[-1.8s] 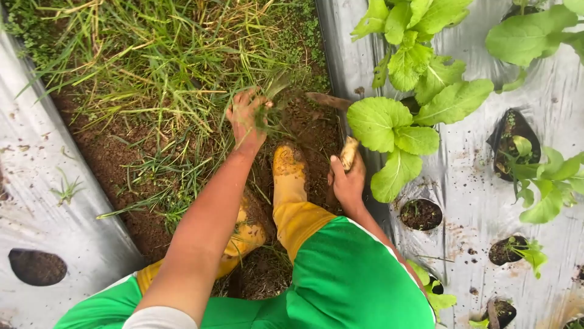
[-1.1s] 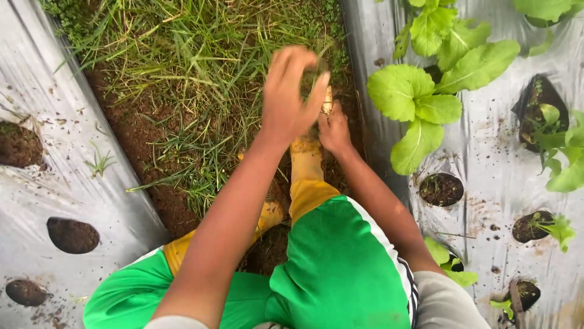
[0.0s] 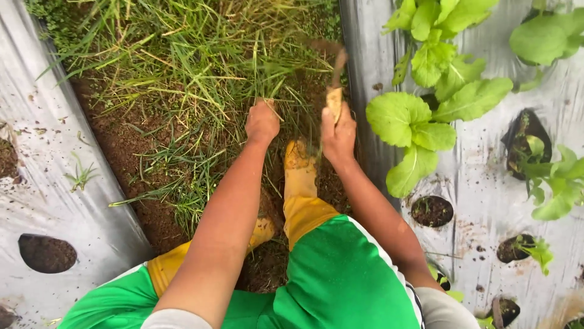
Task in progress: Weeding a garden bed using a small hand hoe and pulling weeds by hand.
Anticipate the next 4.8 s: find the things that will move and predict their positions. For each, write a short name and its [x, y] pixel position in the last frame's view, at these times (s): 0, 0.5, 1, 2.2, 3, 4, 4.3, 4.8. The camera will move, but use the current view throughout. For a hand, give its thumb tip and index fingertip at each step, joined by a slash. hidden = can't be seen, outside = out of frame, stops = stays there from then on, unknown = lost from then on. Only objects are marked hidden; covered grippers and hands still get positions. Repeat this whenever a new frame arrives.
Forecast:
small hand hoe with wooden handle: [335, 91] [348, 120] [321, 104] [309, 113] [322, 120] [324, 172] [359, 158] [363, 165]
bunch of long grass weeds: [264, 84] [271, 85] [264, 96] [230, 105] [165, 134] hidden hidden hidden
left hand: [268, 101]/[266, 109] [308, 89]/[276, 107] [283, 120]/[271, 116] [256, 124]/[220, 121] [181, 153]/[169, 153] [248, 161]/[248, 160] [272, 165]/[264, 160] [304, 110]/[308, 101]
right hand: [328, 109]/[332, 108] [343, 135]/[329, 149] [319, 124]/[327, 128] [310, 128]/[310, 143] [321, 134]/[323, 151] [319, 182]/[325, 182] [350, 169]/[344, 175] [355, 173]/[350, 178]

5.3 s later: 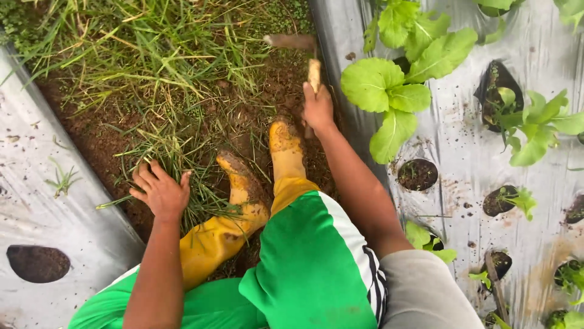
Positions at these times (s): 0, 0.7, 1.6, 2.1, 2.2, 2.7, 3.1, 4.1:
small hand hoe with wooden handle: [315, 66] [321, 81] [298, 14] [302, 35] [313, 75] outside [315, 70] [321, 103]
left hand: [184, 176]/[153, 162] [207, 176]/[164, 164] [212, 176]/[165, 164] [213, 178]/[165, 166] [211, 179]/[165, 165] [212, 177]/[166, 165] [207, 175]/[165, 166] [205, 177]/[165, 168]
right hand: [310, 82]/[309, 92] [310, 102]/[313, 116] [293, 35]/[293, 47] [298, 54]/[300, 69] [307, 93]/[307, 106] outside/[293, 8] [312, 84]/[311, 99] [320, 119]/[326, 129]

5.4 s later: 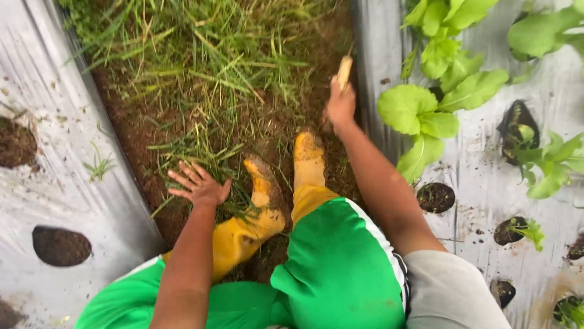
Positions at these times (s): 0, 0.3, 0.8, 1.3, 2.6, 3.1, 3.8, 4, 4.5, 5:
small hand hoe with wooden handle: [346, 63] [335, 111] [353, 102] [363, 97] [332, 111] [354, 80] [308, 90] [330, 84] [297, 91] [306, 106]
handful of grass stalks: hidden hidden hidden hidden hidden [221, 69] [224, 95] [227, 97] [230, 100] [232, 103]
left hand: [231, 175]/[193, 164] [233, 175]/[194, 163] [234, 173]/[193, 161] [233, 174]/[193, 162] [309, 131]/[313, 123] [234, 93]/[230, 88] [236, 116]/[235, 111] [236, 116]/[236, 114] [238, 118]/[234, 118] [234, 120]/[233, 122]
right hand: [335, 79]/[333, 90] [329, 125]/[333, 135] [341, 117]/[343, 122] [356, 107]/[353, 113] [325, 128]/[324, 136] [334, 94]/[323, 103] [298, 115]/[303, 114] [318, 107]/[316, 101] [296, 111]/[302, 120] [308, 128]/[313, 129]

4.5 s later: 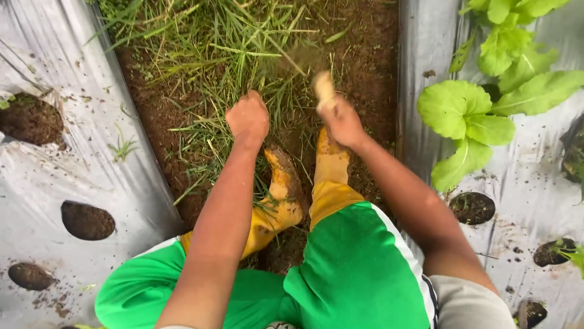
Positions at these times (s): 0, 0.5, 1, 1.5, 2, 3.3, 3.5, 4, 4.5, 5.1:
small hand hoe with wooden handle: [322, 80] [331, 97] [299, 96] [297, 94] [308, 99] [342, 91] [357, 82] [315, 107] [331, 64] [284, 81]
handful of grass stalks: [250, 84] [252, 88] [249, 90] [244, 98] [251, 108] [269, 114] [271, 114] [251, 127] [206, 147] [218, 148]
left hand: [257, 104]/[254, 104] [253, 107]/[252, 108] [252, 110]/[251, 109] [256, 125]/[257, 124] [266, 126]/[261, 126] [274, 126]/[270, 144] [272, 125]/[271, 144] [254, 144]/[257, 152] [210, 156]/[189, 149] [251, 170]/[223, 156]
right hand: [319, 102]/[326, 113] [331, 121]/[337, 123] [299, 122]/[310, 128] [298, 118]/[302, 120] [309, 121]/[312, 128] [340, 119]/[347, 122] [342, 108]/[343, 108] [320, 132]/[323, 135] [319, 92]/[314, 90] [289, 102]/[291, 116]

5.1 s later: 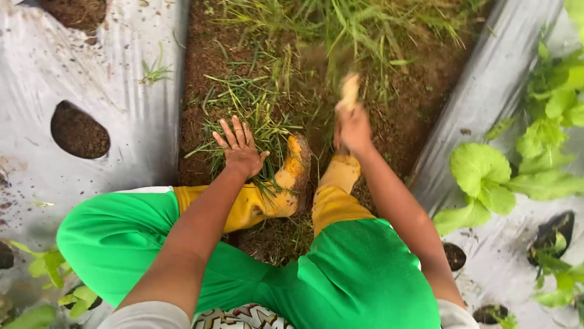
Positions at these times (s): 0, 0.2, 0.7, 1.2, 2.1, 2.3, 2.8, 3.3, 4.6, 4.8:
small hand hoe with wooden handle: [351, 82] [328, 115] [318, 87] [350, 67] [375, 94] [387, 99] [360, 71] [349, 51] [336, 56] [346, 80]
clump of green grass weeds: hidden hidden hidden hidden hidden hidden [247, 21] [256, 42] [267, 87] [273, 83]
left hand: [269, 150]/[246, 125] [268, 149]/[246, 124] [267, 149]/[246, 126] [268, 148]/[247, 124] [272, 133]/[255, 117] [302, 89]/[304, 75] [245, 48]/[247, 56] [257, 62]/[257, 75] [269, 99]/[266, 105] [268, 97]/[259, 89]
right hand: [347, 103]/[342, 117] [329, 138]/[337, 135] [308, 108]/[312, 116] [330, 88]/[328, 89] [368, 117]/[365, 113] [381, 122]/[376, 119] [350, 94]/[352, 101] [333, 73]/[332, 67] [316, 78]/[320, 77] [337, 102]/[337, 97]

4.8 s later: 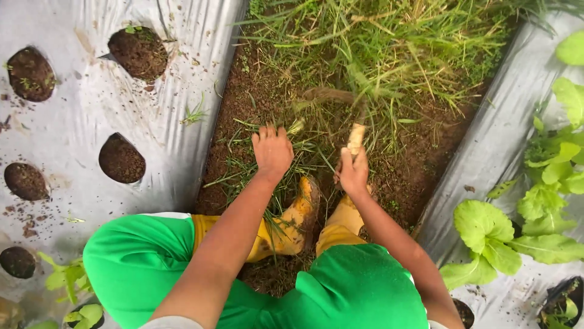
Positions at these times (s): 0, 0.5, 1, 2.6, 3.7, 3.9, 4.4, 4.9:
small hand hoe with wooden handle: [358, 130] [373, 129] [352, 121] [353, 181] stops
clump of green grass weeds: [292, 128] [311, 106] [297, 98] [218, 177] [219, 183] [218, 171] [241, 176] [241, 176]
left hand: [287, 140]/[280, 132] [306, 111]/[304, 121] [298, 110]/[297, 120] [218, 181]/[212, 191] [217, 185]/[214, 185] [221, 182]/[215, 169] [256, 194]/[241, 170] [261, 194]/[248, 175]
right hand: [348, 150]/[349, 144] [363, 148]/[360, 140] [345, 138]/[345, 137] outside/[256, 286] unknown

